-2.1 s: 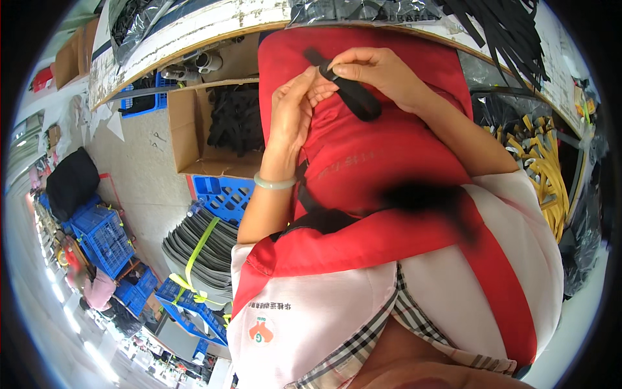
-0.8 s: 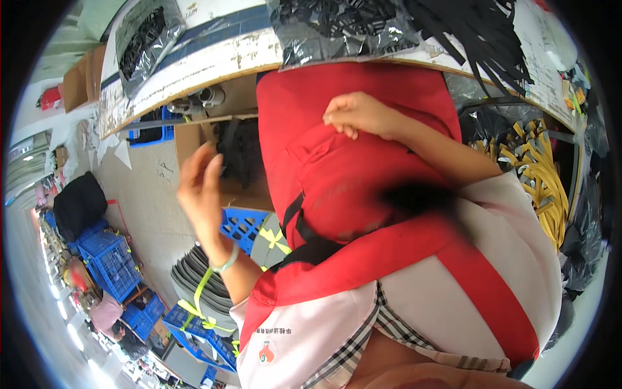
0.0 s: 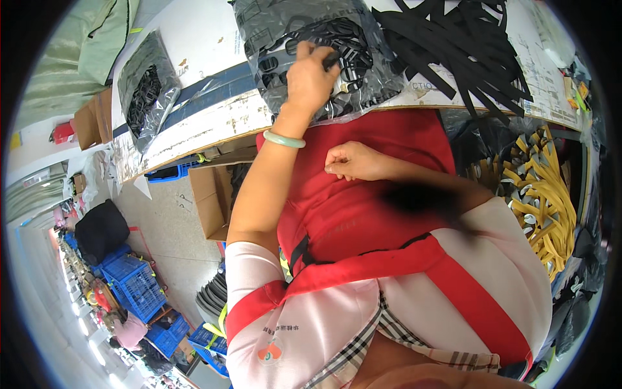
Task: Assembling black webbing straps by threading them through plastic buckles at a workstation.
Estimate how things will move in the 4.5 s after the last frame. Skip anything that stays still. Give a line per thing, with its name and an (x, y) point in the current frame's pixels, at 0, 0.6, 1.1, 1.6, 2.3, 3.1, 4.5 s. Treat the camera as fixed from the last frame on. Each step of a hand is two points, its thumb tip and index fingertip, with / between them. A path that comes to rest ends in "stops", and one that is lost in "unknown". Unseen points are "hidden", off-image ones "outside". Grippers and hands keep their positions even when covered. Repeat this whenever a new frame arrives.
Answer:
handful of black plastic buckles: (330, 60) (305, 68) (331, 161) (327, 167) (326, 182) (316, 172) (317, 190)
black webbing strap: hidden hidden hidden hidden hidden (360, 166) (339, 163)
black plastic buckle: hidden hidden hidden (345, 157) (334, 154) (328, 143) (319, 154)
left hand: (337, 69)/(330, 51) (303, 44)/(311, 42) (353, 166)/(359, 156) (339, 159)/(340, 144) (334, 154)/(342, 153) (329, 152)/(327, 142) (322, 156)/(327, 152)
right hand: (329, 169)/(332, 172) (328, 156)/(330, 160) (337, 135)/(341, 143) (349, 146)/(351, 158) (441, 34)/(441, 24) (341, 149)/(342, 160) (337, 162)/(335, 155)

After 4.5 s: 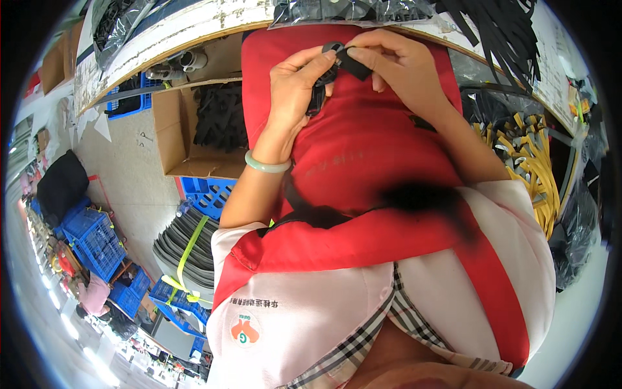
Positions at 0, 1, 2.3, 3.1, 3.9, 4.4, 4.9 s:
handful of black plastic buckles: (317, 97) (257, 152) (288, 99) (331, 82) (318, 83) stops
black webbing strap: (356, 66) (309, 83) hidden hidden hidden hidden hidden
black plastic buckle: (332, 52) (293, 114) hidden hidden hidden hidden hidden
black webbing strap: hidden hidden hidden (380, 44) (365, 97) (370, 97) (365, 97)
black plastic buckle: hidden hidden (298, 69) (361, 73) (349, 57) stops
left hand: (333, 57)/(337, 55) (275, 116)/(278, 107) (292, 70)/(299, 72) (358, 85)/(357, 84) (345, 76)/(345, 69) (340, 75)/(340, 64) (336, 76)/(336, 66)
right hand: (360, 58)/(356, 52) (335, 36)/(332, 46) (413, 71)/(414, 69) (405, 71)/(396, 56) (371, 63)/(365, 73) stops

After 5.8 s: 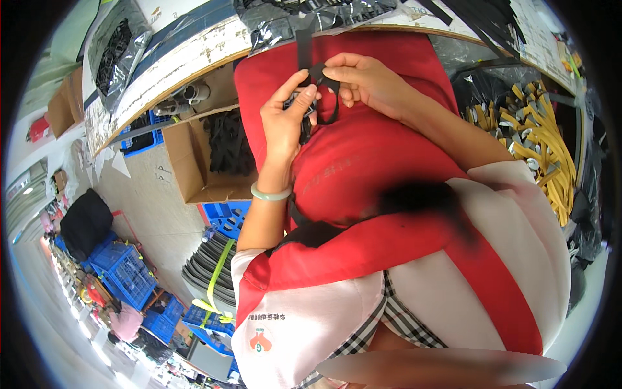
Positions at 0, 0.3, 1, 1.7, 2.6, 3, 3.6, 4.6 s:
handful of black plastic buckles: (305, 121) (304, 124) (249, 159) (205, 191) (300, 99) (312, 119) (311, 121) (308, 109)
black webbing strap: (328, 86) (316, 51) (304, 70) hidden hidden hidden hidden hidden
black webbing strap: hidden hidden hidden hidden outside outside (369, 123) (356, 93)
black plastic buckle: hidden hidden hidden hidden (309, 66) (319, 88) (318, 72) (324, 73)
right hand: (330, 71)/(323, 75) (333, 90)/(326, 81) (326, 77)/(325, 70) (289, 111)/(292, 115) (352, 50)/(348, 49) (437, 21)/(445, 19) (340, 88)/(337, 90) (334, 73)/(323, 71)

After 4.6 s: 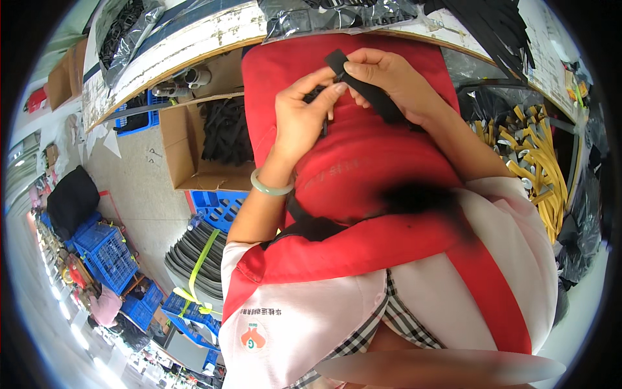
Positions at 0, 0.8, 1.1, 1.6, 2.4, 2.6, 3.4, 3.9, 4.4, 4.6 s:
handful of black plastic buckles: (317, 104) (314, 120) (299, 132) (241, 153) (291, 101) (299, 108) (302, 93) (295, 93) (299, 98) (298, 99)
black webbing strap: (371, 94) (336, 89) (323, 77) hidden hidden hidden hidden hidden hidden hidden
black plastic buckle: (339, 70) (331, 72) (323, 93) hidden hidden hidden hidden hidden hidden hidden
black webbing strap: hidden hidden hidden hidden hidden hidden (377, 95) (367, 103) (362, 105) (364, 98)
black plastic buckle: hidden hidden hidden hidden (296, 71) (307, 81) (316, 65) (320, 74) stops
left hand: (339, 87)/(340, 78) (325, 76)/(329, 71) (305, 92)/(310, 86) (221, 125)/(229, 113) (288, 72)/(300, 72) (299, 80)/(309, 81) (321, 75)/(318, 73) (317, 84)/(313, 79) stops
right hand: (350, 71)/(337, 69) (344, 74)/(354, 88) (338, 64)/(340, 74) (302, 107)/(304, 112) (356, 57)/(353, 58) outside (355, 74)/(363, 78) (338, 83)/(345, 90) (333, 80)/(336, 89) (334, 71)/(336, 80)

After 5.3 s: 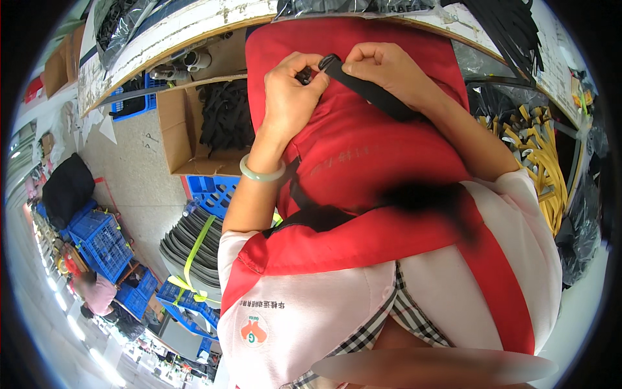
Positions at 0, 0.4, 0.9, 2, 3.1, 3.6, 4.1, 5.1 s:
handful of black plastic buckles: (303, 75) (302, 76) (307, 82) (316, 96) (293, 122) (318, 105) (323, 84) (339, 79)
black webbing strap: (374, 94) (371, 86) (366, 81) (344, 76) hidden hidden hidden hidden
black webbing strap: hidden hidden hidden hidden hidden hidden (470, 7) (392, 68)
black plastic buckle: hidden hidden hidden hidden (313, 69) (336, 72) (342, 57) (356, 44)
left hand: (326, 76)/(325, 66) (327, 70)/(323, 62) (329, 68)/(322, 65) (327, 63)/(326, 52) (311, 94)/(301, 61) (328, 68)/(334, 78) (329, 57)/(335, 64) (354, 56)/(358, 52)
right hand: (346, 68)/(348, 74) (344, 57)/(342, 65) (342, 47)/(337, 56) (339, 63)/(344, 54) (320, 71)/(320, 76) (380, 45)/(380, 47) (453, 1)/outside (376, 46)/(377, 57)

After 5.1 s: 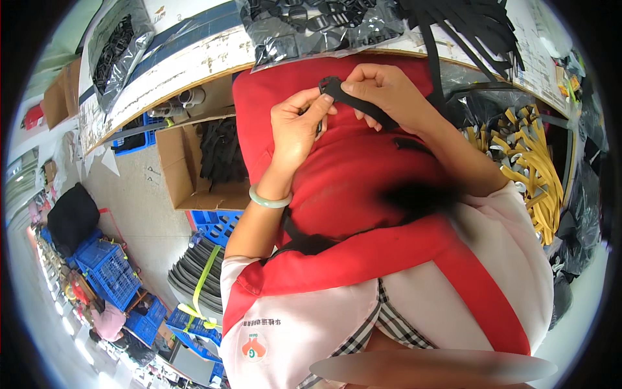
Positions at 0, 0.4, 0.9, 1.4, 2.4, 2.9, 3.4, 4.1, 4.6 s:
handful of black plastic buckles: (317, 123) (307, 114) (305, 124) (303, 132) hidden hidden hidden hidden hidden
black webbing strap: (364, 106) (363, 105) (336, 102) (330, 109) (269, 152) hidden hidden hidden hidden
black plastic buckle: (329, 86) (327, 84) (317, 90) (313, 93) hidden hidden hidden hidden hidden
black webbing strap: (432, 58) (432, 58) (432, 58) (432, 58) (432, 58) (432, 58) (432, 58) (415, 67) (373, 125)
black plastic buckle: hidden hidden hidden hidden (210, 196) (290, 139) (305, 127) (312, 111) (316, 111)
left hand: (328, 98)/(332, 92) (326, 97)/(325, 88) (307, 93)/(318, 88) (311, 101)/(312, 94) (206, 199)/(202, 187) (281, 118)/(288, 110) (295, 125)/(299, 113) (313, 115)/(319, 115) (317, 116)/(323, 113)
right hand: (346, 88)/(349, 97) (341, 80)/(341, 93) (330, 98)/(327, 93) (325, 97)/(335, 107) (290, 106)/(295, 111) (294, 142)/(298, 144) (319, 113)/(324, 123) (400, 47)/(396, 44) (370, 86)/(372, 76)

